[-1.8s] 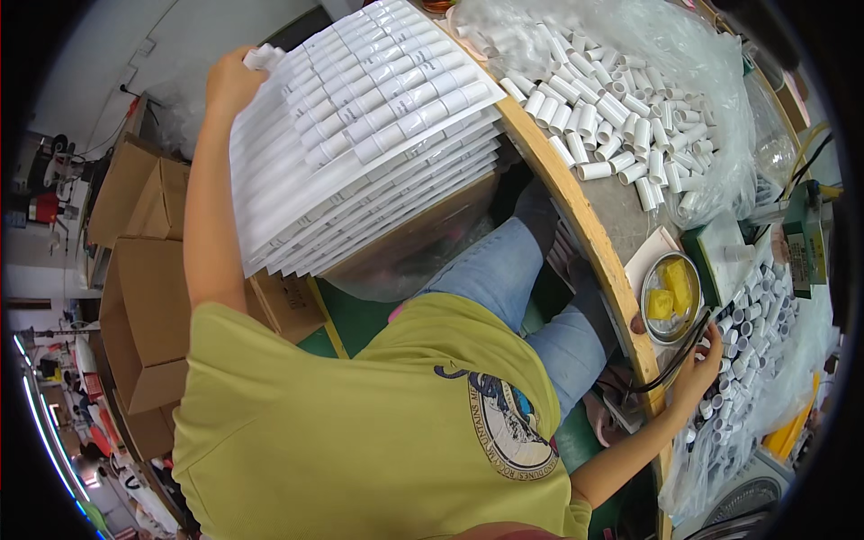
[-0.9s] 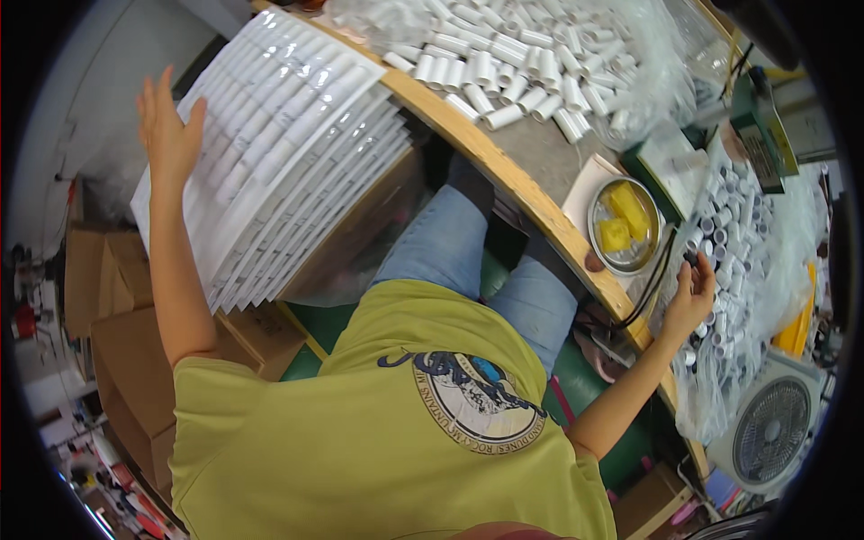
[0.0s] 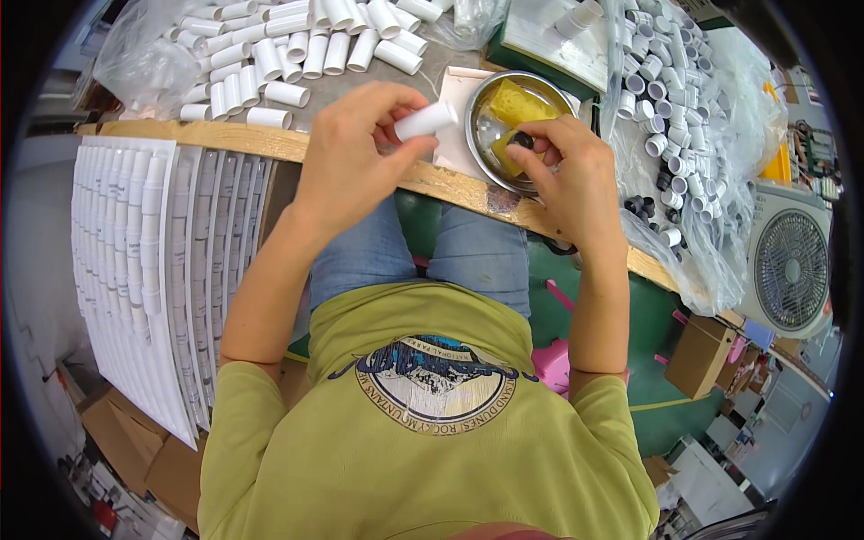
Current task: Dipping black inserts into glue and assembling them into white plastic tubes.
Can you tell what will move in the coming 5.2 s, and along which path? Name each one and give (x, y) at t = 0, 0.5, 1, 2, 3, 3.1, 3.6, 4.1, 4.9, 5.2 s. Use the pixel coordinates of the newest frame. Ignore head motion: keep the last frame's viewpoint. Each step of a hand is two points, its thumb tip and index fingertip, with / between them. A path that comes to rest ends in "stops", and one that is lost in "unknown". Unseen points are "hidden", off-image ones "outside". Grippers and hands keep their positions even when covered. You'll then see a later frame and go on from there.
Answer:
assembled white tube: (578, 19) (578, 19) (578, 19) (578, 19) outside outside (542, 162) (396, 53) (398, 98) (428, 105)
white plastic tube: (425, 121) (516, 158) (505, 144) (503, 129) (589, 4) (578, 8) stops
black insert: (521, 142) (526, 154) (511, 138) (510, 121) hidden hidden hidden hidden hidden hidden
white plastic tube: hidden hidden hidden hidden hidden hidden hidden hidden (462, 105) (495, 119)
black insert: hidden hidden hidden hidden hidden hidden hidden (609, 193) (509, 136) (540, 126)
short white plastic cap: hidden hidden (660, 191) (679, 79) (569, 18) (560, 22) stops
short white plastic cap: hidden hidden hidden (689, 99) (589, 34) (613, 49) (580, 188) (622, 204) (558, 133) (585, 138)
left hand: (425, 139)/(419, 110) (491, 182)/(502, 141) (480, 167)/(490, 131) (483, 149)/(488, 116) (557, 18)/outside (549, 15)/outside (513, 181)/(525, 148) (383, 55)/(388, 38) (446, 120)/(442, 97) (476, 137)/(473, 112)
right hand: (518, 155)/(528, 133) (608, 183)/(619, 167) (651, 195)/(664, 181) (670, 90)/(681, 79) (561, 31)/(577, 20) (585, 41)/(600, 23) (536, 165)/(545, 155) (610, 199)/(617, 185) (522, 135)/(520, 128) (543, 131)/(535, 114)

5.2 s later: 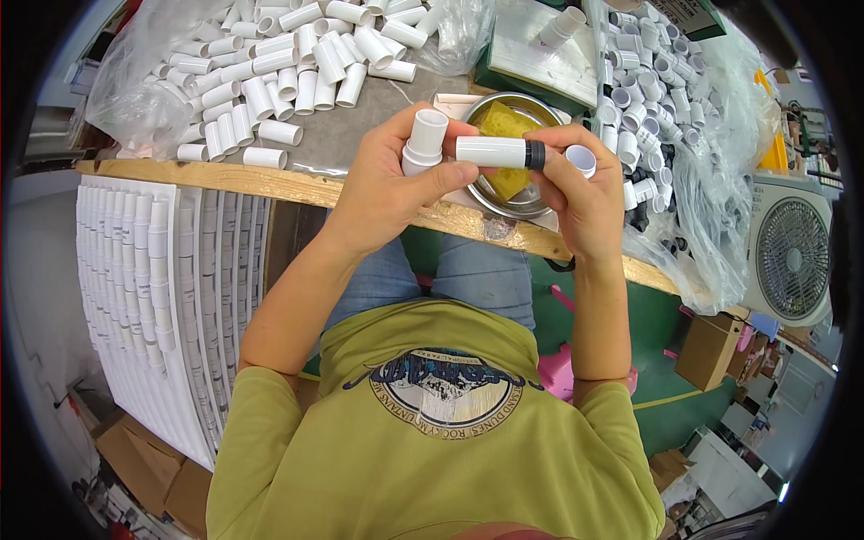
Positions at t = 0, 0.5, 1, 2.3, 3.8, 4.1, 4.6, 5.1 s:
assembled white tube: (424, 142) (495, 112) outside (401, 83) (526, 192) (472, 123) stops
white plastic tube: (564, 26) (564, 26) hidden hidden (529, 143) (478, 101) (473, 98) (471, 98)
white plastic tube: (490, 151) (544, 112) (572, 28) (576, 36) stops
white plastic tube: hidden hidden hidden (405, 63) (587, 187) (529, 111) (524, 109) (521, 112)
black insert: hidden hidden hidden (630, 157) (592, 221) (555, 136) (549, 134) (545, 138)
short white plastic cap: (579, 162) (555, 131) (557, 44) (563, 47) stops
short white plastic cap: hidden hidden hidden hidden hidden (639, 189) (632, 168) (665, 210)
left hand: (472, 171)/(468, 144) (511, 125)/(527, 81) (554, 9)/outside (387, 88)/(398, 59) (572, 217)/(566, 155) (518, 114)/(506, 95) (512, 112)/(500, 93) (511, 116)/(497, 92)
right hand: (538, 158)/(530, 140) (544, 147)/(544, 101) (550, 62)/(579, 43) (621, 171)/(627, 154) (621, 201)/(581, 201) (619, 181)/(651, 170) (622, 178)/(630, 151) (642, 197)/(651, 190)

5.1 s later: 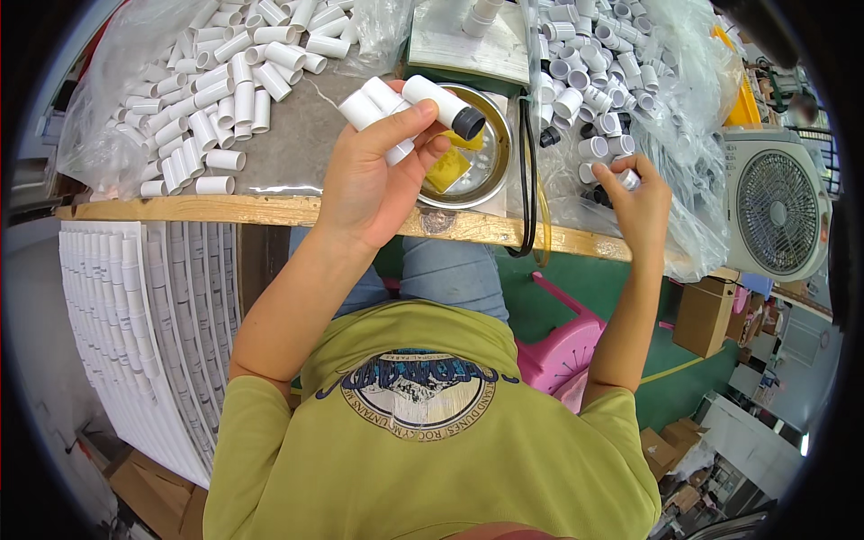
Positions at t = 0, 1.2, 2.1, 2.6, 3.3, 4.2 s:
assembled white tube: (373, 124) (466, 14) (395, 198) (396, 335) (113, 389) hidden
white plastic tube: (386, 97) hidden (401, 142) (410, 307) (113, 377) hidden
white plastic tube: (483, 12) hidden (455, 187) (414, 299) hidden hidden
white plastic tube: (433, 101) (542, 35) (487, 15) stops
short white plastic cap: (626, 180) (521, 44) hidden hidden hidden hidden
short white plastic cap: hidden hidden (512, 187) (488, 274) hidden (481, 174)
left hand: (424, 107)/(414, 86) (482, 22)/outside (449, 209)/(434, 156) (395, 309)/(395, 289) (126, 385)/(106, 379) (368, 147)/(372, 94)
right hand: (599, 169)/(610, 161) (518, 58)/(530, 35) (479, 171)/(470, 147) (453, 281)/(447, 244) (603, 169)/(606, 155) (463, 170)/(461, 157)

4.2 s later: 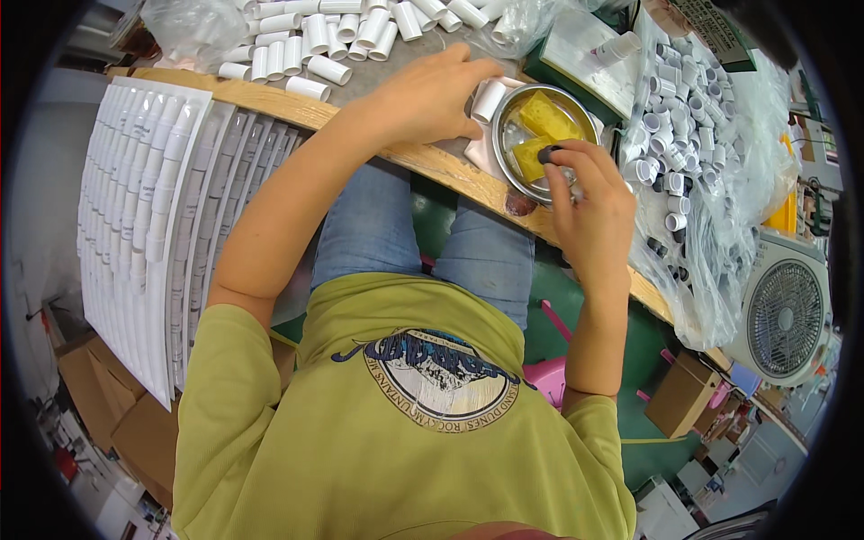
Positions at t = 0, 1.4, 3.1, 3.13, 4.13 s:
white plastic tube: (620, 49) (620, 49) (593, 113) (593, 87) hidden
white plastic tube: (487, 101) (546, 129) (615, 46) stops
short white plastic cap: (570, 181) (575, 149) hidden hidden hidden
clear plastic bag of white tubes: (337, 20) (337, 20) (337, 20) (337, 20) outside
left hand: (471, 118)/(494, 72) (560, 153)/(547, 119) (554, 122)/(575, 92) (549, 82)/(567, 54) unknown
right hand: (555, 171)/(558, 159) (586, 157)/(598, 107) (587, 146)/(596, 114) (586, 143)/(597, 108) outside

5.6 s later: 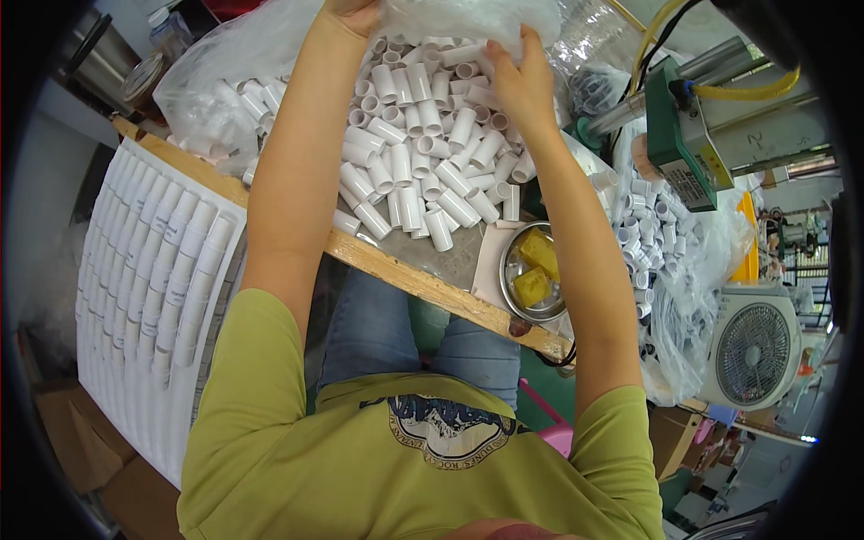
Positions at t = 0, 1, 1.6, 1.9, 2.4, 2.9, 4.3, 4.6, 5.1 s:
white plastic tube: hidden hidden hidden (473, 220) (500, 282) (527, 275) (527, 346) (525, 374) (524, 353)
white plastic tube: (602, 180) (602, 180) (602, 180) (602, 180) (602, 180) (602, 180) (541, 397) (566, 344) (538, 248)
white plastic tube: hidden hidden (484, 200) (507, 211) (540, 286) (556, 284) (603, 192) stops
black insert: hidden (622, 335) (556, 289) (535, 283) (562, 289) (581, 292) hidden hidden hidden
short white plastic cap: hidden hidden hidden hidden hidden (594, 299) (591, 194) stops
clear plastic bag of white tubes: (405, 101) (424, 126) (395, 143) stops
left hand: outside (520, 35)/outside (461, 202)/(472, 187) (502, 239)/(500, 213) (520, 297)/(528, 276) (544, 297)/(556, 275) (548, 388)/(524, 362) (536, 360)/(532, 353) (514, 195)/(508, 177)
right hand: (485, 46)/(518, 27) (627, 333)/(632, 324) (562, 304)/(566, 296) (537, 300)/(541, 292) (583, 309)/(586, 294) (590, 316)/(604, 289) (544, 393)/(559, 370) (557, 353)/(562, 329) (586, 302)/(598, 288)

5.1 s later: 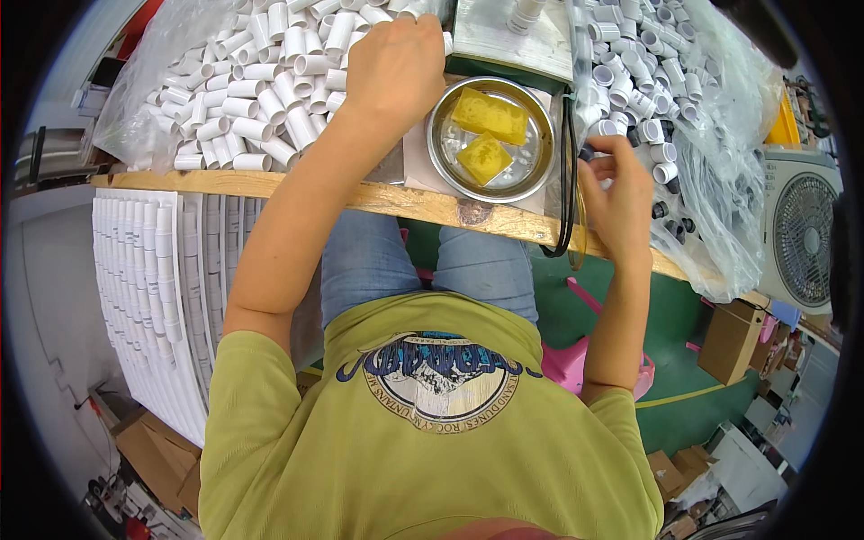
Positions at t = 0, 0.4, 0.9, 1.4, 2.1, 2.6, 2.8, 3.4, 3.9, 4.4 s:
white plastic tube: (464, 243) (450, 218) (432, 184) (426, 124) (427, 123) (427, 122) (472, 217) (432, 316) (151, 389) hidden
white plastic tube: (464, 107) (417, 50) (460, 155) (465, 107) outside (457, 105) (491, 193) (405, 341) (151, 378) hidden
white plastic tube: (527, 11) (527, 11) (527, 11) (527, 11) (526, 8) (499, 152) (512, 159) (477, 259) hidden hidden
white plastic tube: hidden hidden (480, 133) (489, 135) (584, 21) (521, 8) (521, 8) (521, 8) (521, 8) hidden
black insert: (587, 151) (503, 147) (508, 137) (518, 117) hidden hidden hidden hidden hidden hidden
short white plastic cap: hidden hidden hidden (601, 129) (566, 37) (514, 23) (514, 23) hidden hidden hidden
left hand: (435, 64)/(416, 47) (415, 60)/(411, 37) (445, 154)/(466, 121) (489, 157)/(483, 122) (498, 11)/outside (477, 175)/(482, 130) (477, 183)/(480, 157) (426, 298)/(436, 283) (160, 389)/(148, 381) (149, 390)/(139, 378)
right hand: (580, 167)/(591, 146) (509, 161)/(517, 138) (513, 152)/(514, 129) (591, 138)/(602, 114) (555, 52)/(576, 35) (511, 151)/(501, 117) (502, 165)/(504, 147) (505, 245)/(497, 225) (697, 192)/(707, 185) (686, 92)/(704, 87)

